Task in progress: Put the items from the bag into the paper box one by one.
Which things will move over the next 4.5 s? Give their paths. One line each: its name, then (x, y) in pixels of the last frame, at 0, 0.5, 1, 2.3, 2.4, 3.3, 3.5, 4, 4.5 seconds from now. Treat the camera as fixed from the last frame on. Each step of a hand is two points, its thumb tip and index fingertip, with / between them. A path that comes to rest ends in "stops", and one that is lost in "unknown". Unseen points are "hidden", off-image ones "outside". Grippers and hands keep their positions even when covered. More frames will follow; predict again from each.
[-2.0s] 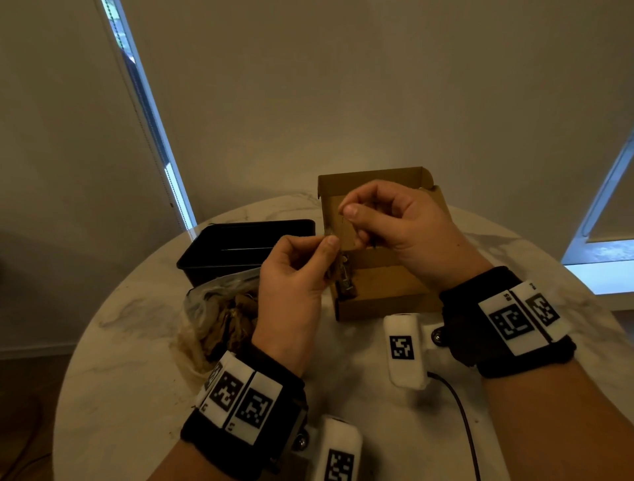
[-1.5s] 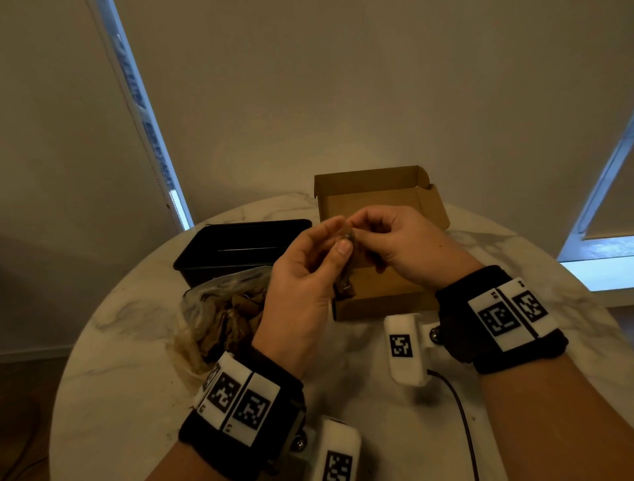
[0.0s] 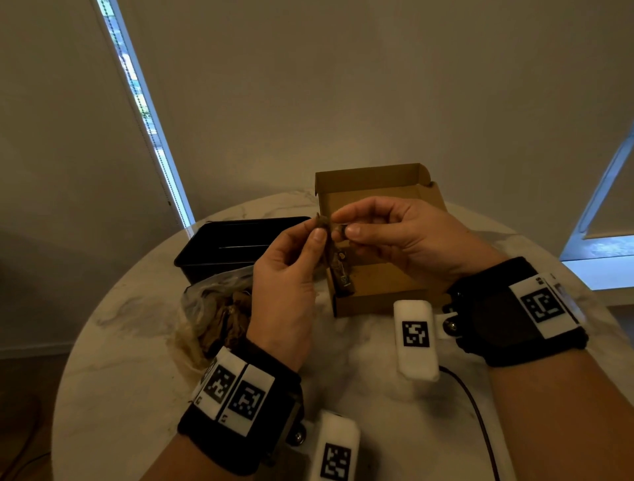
brown tea bag: (325, 233) (352, 252) (338, 270) hidden hidden hidden hidden hidden hidden
bunch of brown tea bags: hidden hidden hidden hidden hidden (216, 293) (216, 273) (196, 201) (200, 113)
left hand: (318, 236)/(323, 222) (337, 249)/(340, 241) (329, 280)/(330, 281) (194, 276)/(209, 268) (186, 293)/(195, 281) (168, 299)/(186, 274) (165, 297)/(184, 273) (158, 297)/(178, 274) (166, 195)/(219, 209)
right hand: (353, 231)/(338, 218) (355, 243)/(354, 236) (343, 281)/(341, 271) (222, 317)/(227, 293) (213, 342)/(214, 298) (215, 303)/(209, 281) (210, 283)/(208, 260) (196, 207)/(200, 184) (201, 120)/(208, 90)

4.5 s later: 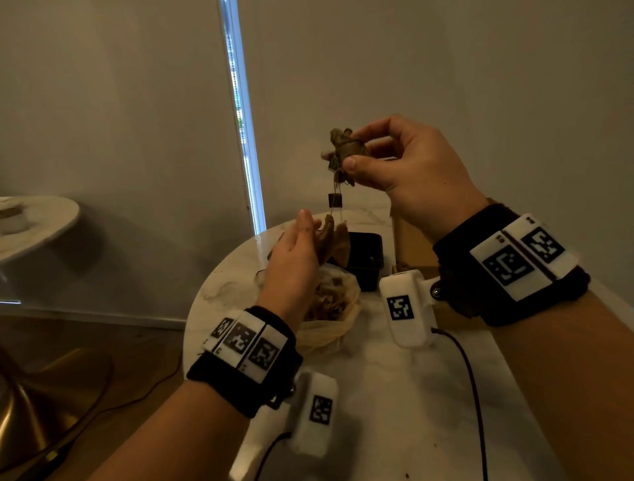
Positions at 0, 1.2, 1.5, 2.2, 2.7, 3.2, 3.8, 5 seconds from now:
bunch of brown tea bags: (345, 154) (365, 269) (372, 280) (364, 279) (361, 279) (376, 289) (369, 282) (390, 293)
brown tea bag: hidden hidden (396, 245) (430, 231) (446, 231) (389, 254) (380, 252) (401, 259)
left hand: (303, 207)/(330, 221) (355, 257)/(382, 254) (362, 255)/(387, 251) (362, 250)/(377, 250) (364, 250)/(369, 237) (386, 257)/(386, 252) (372, 245)/(375, 242) (401, 254)/(395, 255)
right hand: (347, 159)/(353, 139) (363, 281)/(374, 283) (402, 237)/(398, 241) (439, 224)/(437, 221) (453, 221)/(451, 217) (401, 265)/(399, 259) (423, 248)/(411, 257) (431, 252)/(426, 272)

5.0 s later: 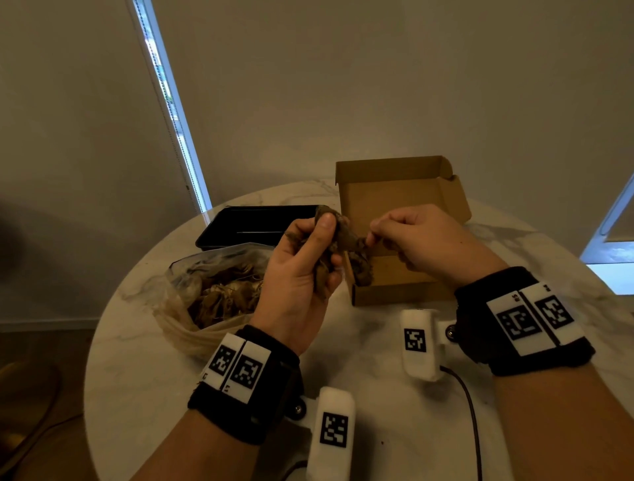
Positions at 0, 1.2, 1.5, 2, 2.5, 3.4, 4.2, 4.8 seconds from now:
bunch of brown tea bags: (323, 273) (332, 284) (328, 282) (329, 280) (314, 263) (306, 262) (330, 269) (307, 274)
brown tea bag: (337, 230) (353, 248) (347, 245) (361, 246) (359, 267) hidden hidden hidden
brown tea bag: hidden hidden hidden hidden hidden hidden (346, 235) (361, 218)
left hand: (332, 224)/(327, 226) (346, 241)/(349, 235) (338, 238)/(341, 232) (333, 234)/(337, 229) (312, 224)/(321, 218) (289, 222)/(308, 218) (327, 223)/(353, 230) (307, 222)/(314, 238)
right hand: (373, 219)/(369, 243) (369, 225)/(349, 230) (357, 240)/(351, 224) (362, 237)/(366, 236) (360, 274)/(361, 268) (331, 249)/(332, 265) (373, 172)/(358, 185) (389, 156)/(371, 163)

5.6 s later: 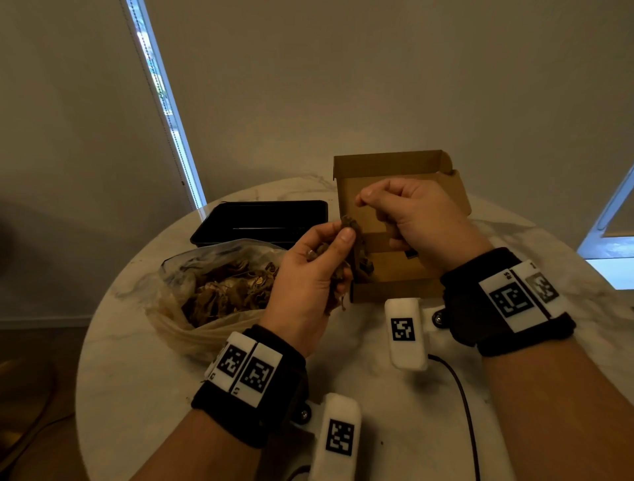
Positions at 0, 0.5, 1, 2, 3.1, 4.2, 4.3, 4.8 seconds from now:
bunch of brown tea bags: (318, 252) (296, 245) (324, 225) (326, 235) (331, 238) (330, 268) (331, 273) (336, 264)
brown tea bag: (352, 236) (324, 224) (354, 215) (363, 222) (369, 225) (359, 231) (371, 240) (365, 263)
left hand: (348, 236)/(350, 226) (326, 226)/(319, 221) (356, 212)/(348, 207) (360, 227)/(355, 215) (365, 233)/(361, 219) (345, 228)/(347, 228) (346, 238)/(349, 234) (357, 268)/(347, 249)
right hand: (365, 190)/(358, 205) (356, 206)/(355, 219) (365, 188)/(362, 199) (366, 204)/(362, 218) (365, 203)/(361, 213) (363, 224)/(363, 223) (366, 231)/(368, 229) (366, 261)/(361, 254)

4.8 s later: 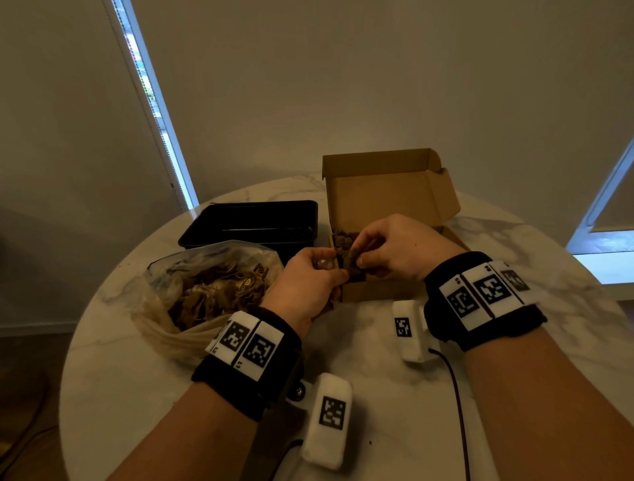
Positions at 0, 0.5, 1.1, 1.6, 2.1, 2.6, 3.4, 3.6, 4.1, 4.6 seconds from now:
bunch of brown tea bags: (325, 264) (325, 264) (322, 265) (316, 244) (309, 221) (301, 196) (319, 198) (316, 195) (320, 182) (340, 186)
left hand: (346, 268)/(336, 248) (344, 269)/(333, 250) (346, 269)/(333, 250) (329, 204)/(336, 228) (323, 151)/(336, 200) (320, 138)/(327, 191) (335, 148)/(329, 199) (338, 155)/(328, 196) (321, 167)/(330, 177) (343, 179)/(353, 179)
right hand: (355, 260)/(349, 253) (345, 267)/(353, 266) (351, 269)/(350, 268) (349, 223)/(348, 230) (322, 178)/(321, 198) (326, 201)/(319, 191) (341, 194)/(337, 183) (336, 204)/(334, 189) (345, 194)/(340, 197) (380, 183)/(375, 188)

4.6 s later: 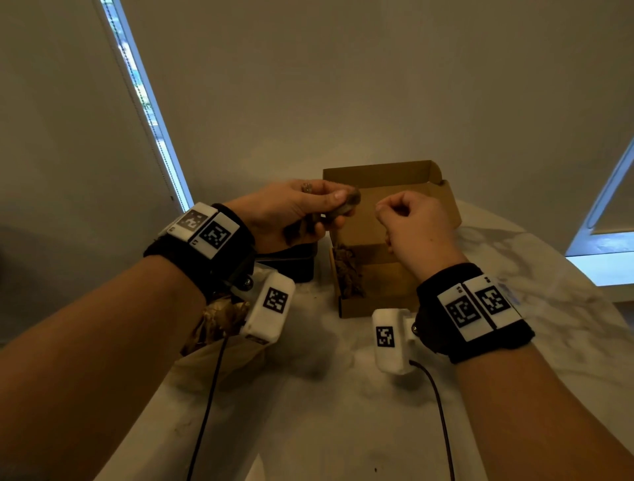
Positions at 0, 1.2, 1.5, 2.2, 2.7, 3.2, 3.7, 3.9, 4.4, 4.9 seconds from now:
bunch of brown tea bags: (339, 205) (330, 229) (340, 249) (327, 189) (322, 216) (363, 216) (333, 207) (348, 223) (344, 207) (353, 218)
left hand: (342, 198)/(352, 197) (335, 205)/(345, 220) (354, 236)/(361, 245) (324, 183)/(324, 174) (329, 199)/(325, 198) (372, 225)/(374, 202) (334, 196)/(329, 199) (355, 214)/(350, 216) (342, 200)/(342, 196) (351, 200)/(358, 211)
right hand: (379, 200)/(375, 205) (419, 167)/(413, 163) (417, 174)/(409, 175) (379, 212)/(376, 224) (395, 177)/(391, 191) (385, 192)/(382, 199) (372, 190)/(368, 197) (370, 189)/(364, 191) (369, 197)/(365, 198) (359, 212)/(356, 205)

